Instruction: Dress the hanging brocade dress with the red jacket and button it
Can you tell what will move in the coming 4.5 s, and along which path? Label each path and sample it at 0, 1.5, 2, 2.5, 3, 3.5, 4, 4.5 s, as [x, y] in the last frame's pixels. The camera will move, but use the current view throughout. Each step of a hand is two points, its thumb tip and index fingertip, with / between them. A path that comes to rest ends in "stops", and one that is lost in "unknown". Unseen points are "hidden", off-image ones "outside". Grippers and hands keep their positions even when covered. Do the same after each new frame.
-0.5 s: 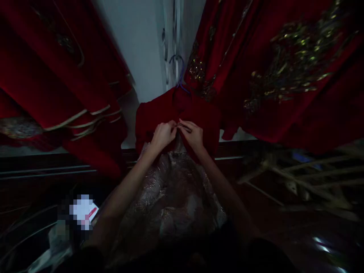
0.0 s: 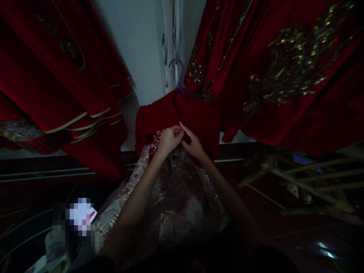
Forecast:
left hand: [182, 132]/[184, 130] [158, 135]/[159, 133] [162, 137]/[160, 134] [160, 136]/[159, 134] [159, 137]/[158, 134] [157, 147]/[162, 146] [156, 151]/[154, 147] [168, 153]/[162, 150]
right hand: [182, 140]/[180, 123] [164, 136]/[162, 133] [165, 135]/[162, 132] [163, 135]/[160, 133] [162, 133]/[159, 133] [185, 145]/[182, 144] [180, 151]/[179, 146] [179, 155]/[178, 149]

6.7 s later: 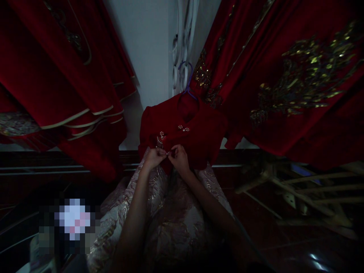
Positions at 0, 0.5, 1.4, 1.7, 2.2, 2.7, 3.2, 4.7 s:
left hand: [166, 156]/[166, 154] [163, 153]/[164, 151] [170, 156]/[165, 155] [170, 156]/[166, 155] [170, 156]/[167, 156] [175, 164]/[175, 161] [165, 139]/[165, 138] [185, 131]/[184, 129]
right hand: [171, 154]/[172, 150] [184, 159]/[185, 155] [176, 162]/[174, 154] [176, 163]/[174, 155] [176, 163]/[174, 156] [174, 165]/[177, 154] [181, 158]/[186, 158] [185, 168]/[189, 166]

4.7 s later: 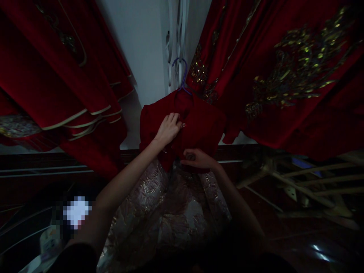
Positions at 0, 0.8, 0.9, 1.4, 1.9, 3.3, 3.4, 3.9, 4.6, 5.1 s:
red jacket: [182, 129] [185, 127] [185, 126] [184, 126] [183, 127] [185, 128] [185, 128] [183, 115] [181, 109] [180, 114]
pink brocade dress: [172, 203] [172, 203] [172, 203] [172, 203] [172, 203] [172, 203] [172, 203] [172, 203] [172, 203] [175, 192]
left hand: [182, 127]/[181, 125] [184, 126]/[183, 128] [183, 126]/[182, 127] [184, 127]/[183, 127] [182, 125]/[182, 123] [185, 123]/[185, 122] [179, 124]/[174, 124] [159, 135]/[157, 136] [145, 112]/[146, 112] [148, 117]/[148, 114]
right hand: [182, 162]/[186, 160] [182, 162]/[186, 160] [183, 161]/[187, 159] [184, 160]/[188, 157] [183, 160]/[188, 158] [184, 163]/[186, 161] [184, 162]/[185, 160] [193, 117]/[201, 114] [216, 110]/[214, 110] [220, 115]/[217, 114]

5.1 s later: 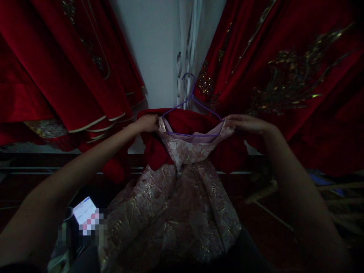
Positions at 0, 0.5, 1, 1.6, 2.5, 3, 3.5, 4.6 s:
red jacket: [188, 124] [159, 152] [155, 151] stops
pink brocade dress: [181, 199] [181, 198] [179, 200] [181, 204] [181, 202] [180, 202] [181, 201] [174, 194]
left hand: [158, 125]/[158, 123] [155, 121]/[157, 120] [165, 148]/[167, 147] [192, 153]/[192, 151] [197, 150]/[195, 151] [197, 148]/[194, 148] [203, 147]/[202, 150] [143, 122]/[146, 123]
right hand: [225, 125]/[222, 124] [229, 119]/[226, 118] [229, 139]/[226, 139] [243, 138]/[241, 137] [229, 115]/[226, 114] [234, 122]/[231, 122] [215, 110]/[213, 112] [215, 113]/[214, 116]

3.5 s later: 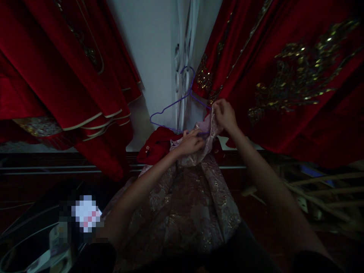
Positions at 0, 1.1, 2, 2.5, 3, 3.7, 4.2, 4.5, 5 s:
red jacket: [156, 146] [156, 146] [156, 148] [159, 131] [155, 136] [170, 133] [165, 134] [171, 131] [174, 123]
pink brocade dress: [182, 196] [176, 190] [180, 188] [179, 186] [180, 189] [181, 190] [180, 196] stops
left hand: [203, 142]/[202, 145] [141, 118]/[144, 119] [151, 144]/[151, 142] [163, 95]/[161, 99] [160, 108]/[154, 103] [176, 104]/[174, 108] [171, 108]/[170, 111] [172, 112]/[171, 108] [171, 113]/[170, 109]
right hand: [214, 104]/[213, 106] [215, 107]/[214, 111] [212, 108]/[213, 113] [212, 110]/[212, 113] [213, 112]/[211, 112] [203, 107]/[205, 117] [188, 123]/[191, 121] [201, 106]/[202, 100] [235, 116]/[233, 107]

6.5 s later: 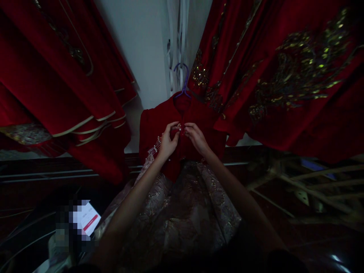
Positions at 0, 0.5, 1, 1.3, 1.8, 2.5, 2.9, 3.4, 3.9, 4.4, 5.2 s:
left hand: [179, 132]/[179, 124] [180, 134]/[178, 130] [181, 135]/[183, 132] [184, 134]/[184, 133] [184, 135]/[184, 135] [187, 144]/[186, 137] [185, 144]/[183, 136] [181, 142]/[187, 141] [166, 140]/[170, 140] [163, 141]/[164, 139] [163, 140]/[165, 137]
right hand: [185, 129]/[185, 126] [186, 130]/[187, 126] [186, 131]/[186, 127] [187, 131]/[186, 127] [186, 133]/[186, 126] [184, 136]/[188, 127] [197, 150]/[195, 148] [199, 155]/[199, 143] [232, 139]/[225, 135] [208, 142]/[209, 139] [194, 148]/[189, 143]

